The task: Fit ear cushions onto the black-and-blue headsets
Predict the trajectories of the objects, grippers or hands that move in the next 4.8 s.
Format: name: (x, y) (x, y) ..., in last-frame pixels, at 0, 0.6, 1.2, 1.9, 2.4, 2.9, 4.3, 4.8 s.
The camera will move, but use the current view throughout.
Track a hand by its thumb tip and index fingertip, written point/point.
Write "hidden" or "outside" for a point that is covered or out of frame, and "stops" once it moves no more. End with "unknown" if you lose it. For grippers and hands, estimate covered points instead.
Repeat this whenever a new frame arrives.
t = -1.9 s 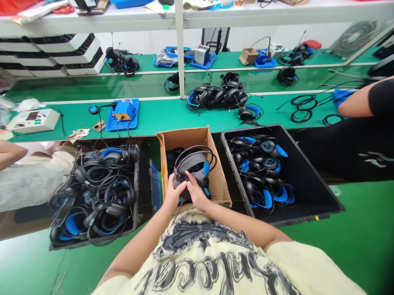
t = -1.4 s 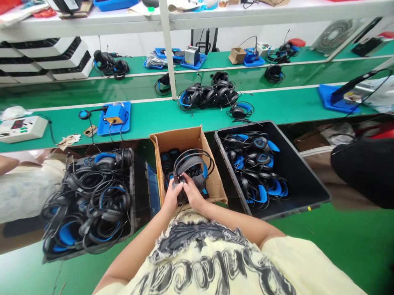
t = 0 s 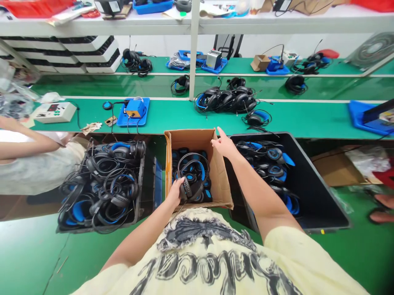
open cardboard box: (197, 168) (197, 168) (197, 170) (201, 172) (201, 171) (193, 171) (173, 164) (167, 164)
black-and-blue headset: (192, 175) (191, 174) (191, 174) (193, 177) (199, 177) (189, 181) (165, 170) (160, 170)
black ear cushion with blue center: (187, 188) (185, 189) (187, 188) (192, 192) (196, 192) (186, 195) (156, 183) (154, 179)
left hand: (184, 178)/(183, 181) (182, 178)/(183, 180) (183, 177)/(184, 180) (187, 181)/(188, 183) (192, 184)/(192, 186) (181, 184)/(183, 187) (154, 174)/(158, 176) (153, 173)/(154, 171)
right hand: (212, 142)/(217, 129) (212, 136)/(217, 124) (220, 169)/(222, 163) (222, 173)/(221, 170) (223, 174)/(223, 171) (216, 169)/(216, 168) (201, 159)/(202, 160) (193, 156)/(194, 152)

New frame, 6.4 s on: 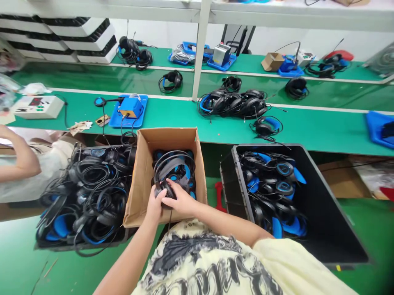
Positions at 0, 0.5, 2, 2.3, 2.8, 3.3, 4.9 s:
black-and-blue headset: (172, 174) (174, 182) (183, 177) (177, 170) (176, 165) (175, 167) (70, 264)
black ear cushion with blue center: (168, 191) (165, 202) (169, 198) (163, 195) (165, 189) (164, 192) (129, 232)
left hand: (165, 189)/(163, 184) (161, 196)/(160, 188) (160, 212)/(164, 186) (156, 205)/(163, 180) (154, 196)/(163, 178) (154, 195)/(164, 182) (131, 210)/(161, 198)
right hand: (161, 203)/(166, 179) (158, 220)/(161, 188) (159, 220)/(164, 189) (156, 220)/(160, 176) (166, 208)/(160, 171) (164, 211)/(160, 174) (213, 269)/(178, 233)

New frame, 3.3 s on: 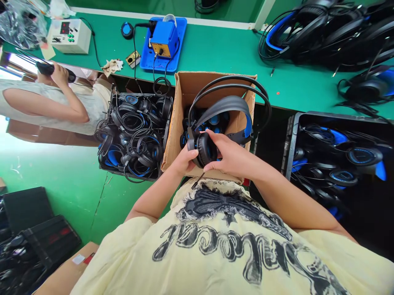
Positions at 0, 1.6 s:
black-and-blue headset: (225, 123) (129, 190)
black ear cushion with blue center: (206, 149) (170, 177)
left hand: (199, 151)/(205, 139) (172, 160)/(198, 155)
right hand: (203, 168)/(202, 129) (290, 248)/(247, 201)

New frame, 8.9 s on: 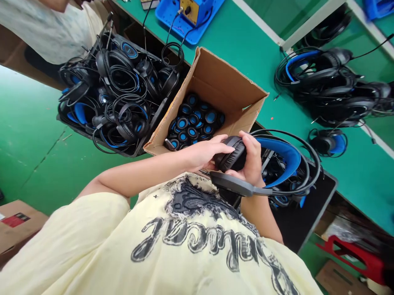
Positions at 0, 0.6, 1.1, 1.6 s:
black-and-blue headset: (262, 164) (256, 164) (251, 169) (267, 174)
black ear cushion with blue center: (231, 154) (250, 139) (243, 152) (226, 159)
left hand: (233, 146)/(234, 137) (249, 182)/(247, 159) (229, 161)/(233, 131) (220, 170)/(239, 140)
right hand: (224, 175)/(244, 137) (236, 156)/(257, 132) (234, 170)/(255, 139) (220, 167)/(225, 165)

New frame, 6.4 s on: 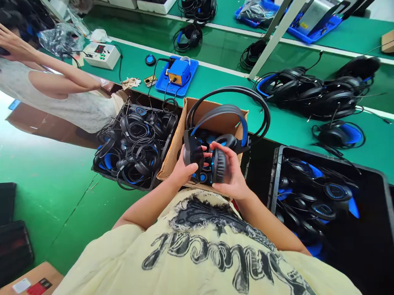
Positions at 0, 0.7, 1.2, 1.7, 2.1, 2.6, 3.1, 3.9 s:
black-and-blue headset: (223, 127) (222, 128) (223, 129) (227, 128) (240, 134) (245, 135) (243, 132) (251, 134)
black ear cushion with blue center: (226, 143) hidden hidden hidden (243, 160) (241, 160) (238, 157) (243, 159)
black ear cushion with blue center: (219, 166) (234, 160) (234, 162) (226, 160) (214, 164) (209, 163) (209, 164) (211, 167)
left hand: (198, 165)/(198, 145) (200, 164)/(197, 147) (201, 163)/(199, 148) (199, 160)/(200, 152) (193, 169)/(200, 147) (197, 171)/(207, 147) (201, 172)/(202, 143) (200, 173)/(206, 146)
right hand: (214, 186)/(219, 148) (259, 169)/(223, 142) (263, 158)/(222, 144) (258, 150)/(212, 142) (206, 181)/(218, 142) (199, 177)/(214, 145) (208, 179)/(203, 178) (206, 184)/(213, 150)

